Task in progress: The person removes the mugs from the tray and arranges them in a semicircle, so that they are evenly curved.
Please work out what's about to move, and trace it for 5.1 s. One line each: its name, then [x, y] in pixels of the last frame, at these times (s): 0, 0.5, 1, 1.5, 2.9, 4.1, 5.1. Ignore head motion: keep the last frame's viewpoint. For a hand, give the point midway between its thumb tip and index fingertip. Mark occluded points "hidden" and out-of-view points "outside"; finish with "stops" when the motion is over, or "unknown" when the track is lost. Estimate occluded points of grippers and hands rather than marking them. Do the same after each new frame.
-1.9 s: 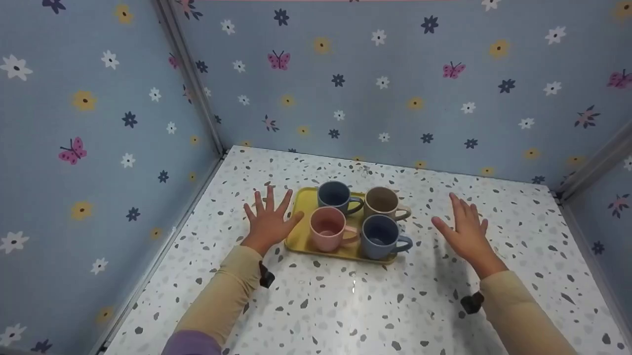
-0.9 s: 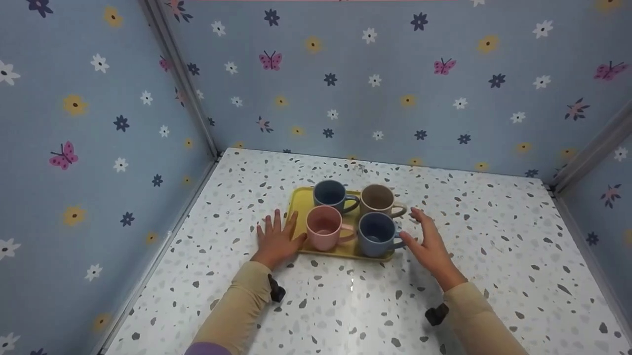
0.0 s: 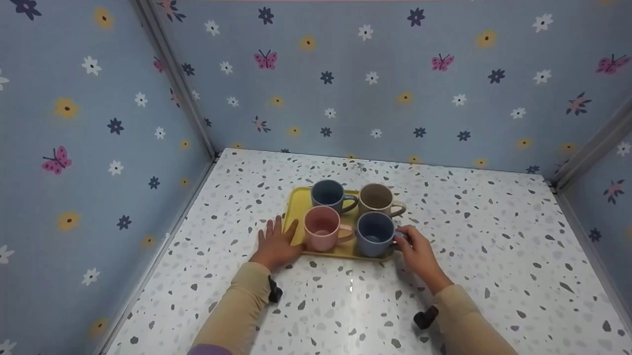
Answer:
light blue mug: [375, 234] [379, 233] [391, 227] [404, 228] [436, 219] [432, 219] [432, 214]
right hand: [387, 230] [392, 228] [404, 223] [419, 225] [451, 217] [447, 216] [447, 211]

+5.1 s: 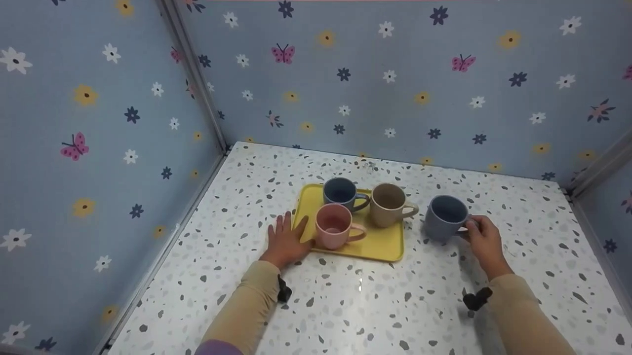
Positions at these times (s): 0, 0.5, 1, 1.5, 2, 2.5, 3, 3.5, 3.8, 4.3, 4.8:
right hand: [460, 215] [461, 215] [463, 213] [467, 205] [458, 207] [453, 208] [438, 203] [422, 200] [413, 200] [402, 204] [392, 208]

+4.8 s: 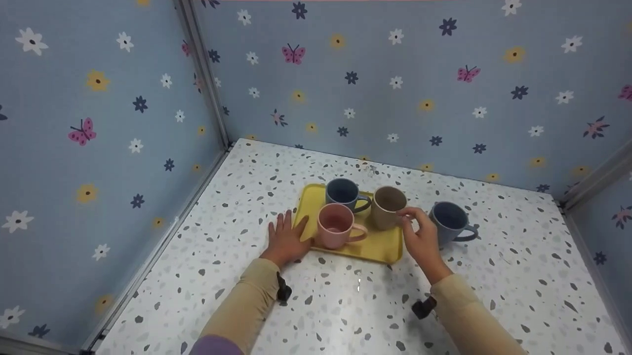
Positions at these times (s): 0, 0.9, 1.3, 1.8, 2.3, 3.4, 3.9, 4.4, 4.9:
right hand: [394, 210] [380, 213] [372, 216] [370, 218] [364, 221] [350, 220] stops

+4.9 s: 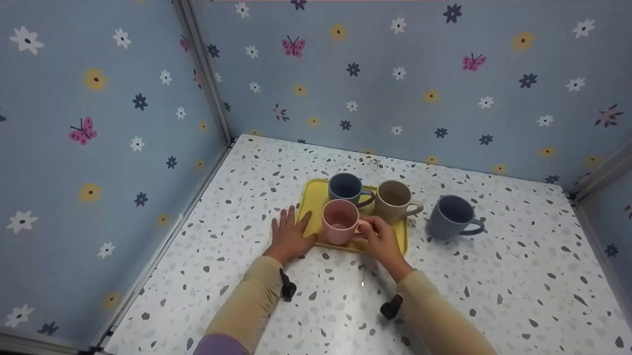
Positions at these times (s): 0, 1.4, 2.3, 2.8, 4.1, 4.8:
pink mug: [341, 221] [348, 223] [354, 224] [357, 223] [372, 225] [396, 225]
right hand: [353, 218] [361, 219] [367, 220] [370, 221] [385, 222] [411, 222]

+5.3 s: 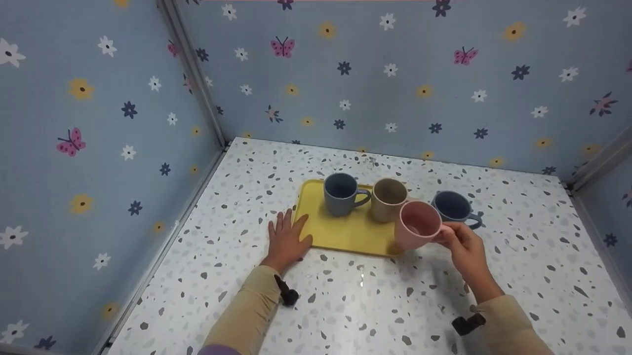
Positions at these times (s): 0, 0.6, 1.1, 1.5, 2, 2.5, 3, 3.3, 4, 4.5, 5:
pink mug: [418, 225] [445, 232] [455, 235] [465, 237] [467, 241] [474, 242] [480, 240] stops
right hand: [433, 223] [462, 230] [473, 232] [481, 236] [483, 238] [491, 240] [496, 236] [496, 236] [500, 198] [471, 172] [438, 170]

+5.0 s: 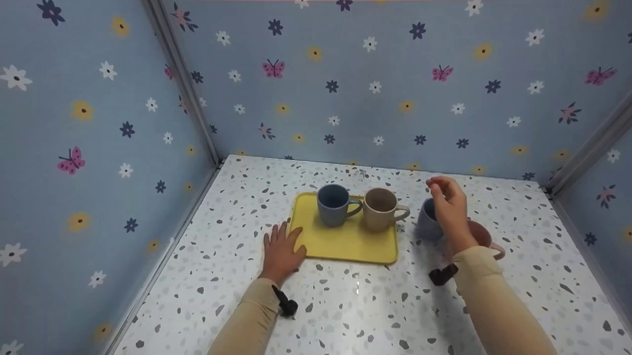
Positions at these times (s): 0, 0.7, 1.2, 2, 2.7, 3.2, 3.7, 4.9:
beige mug: [379, 209] [379, 209] [379, 209] [379, 209] [378, 211] [381, 216] [387, 223] [408, 226]
right hand: [424, 177] [399, 190] [395, 194] [390, 200] [390, 207] [394, 212] [401, 219] [421, 224]

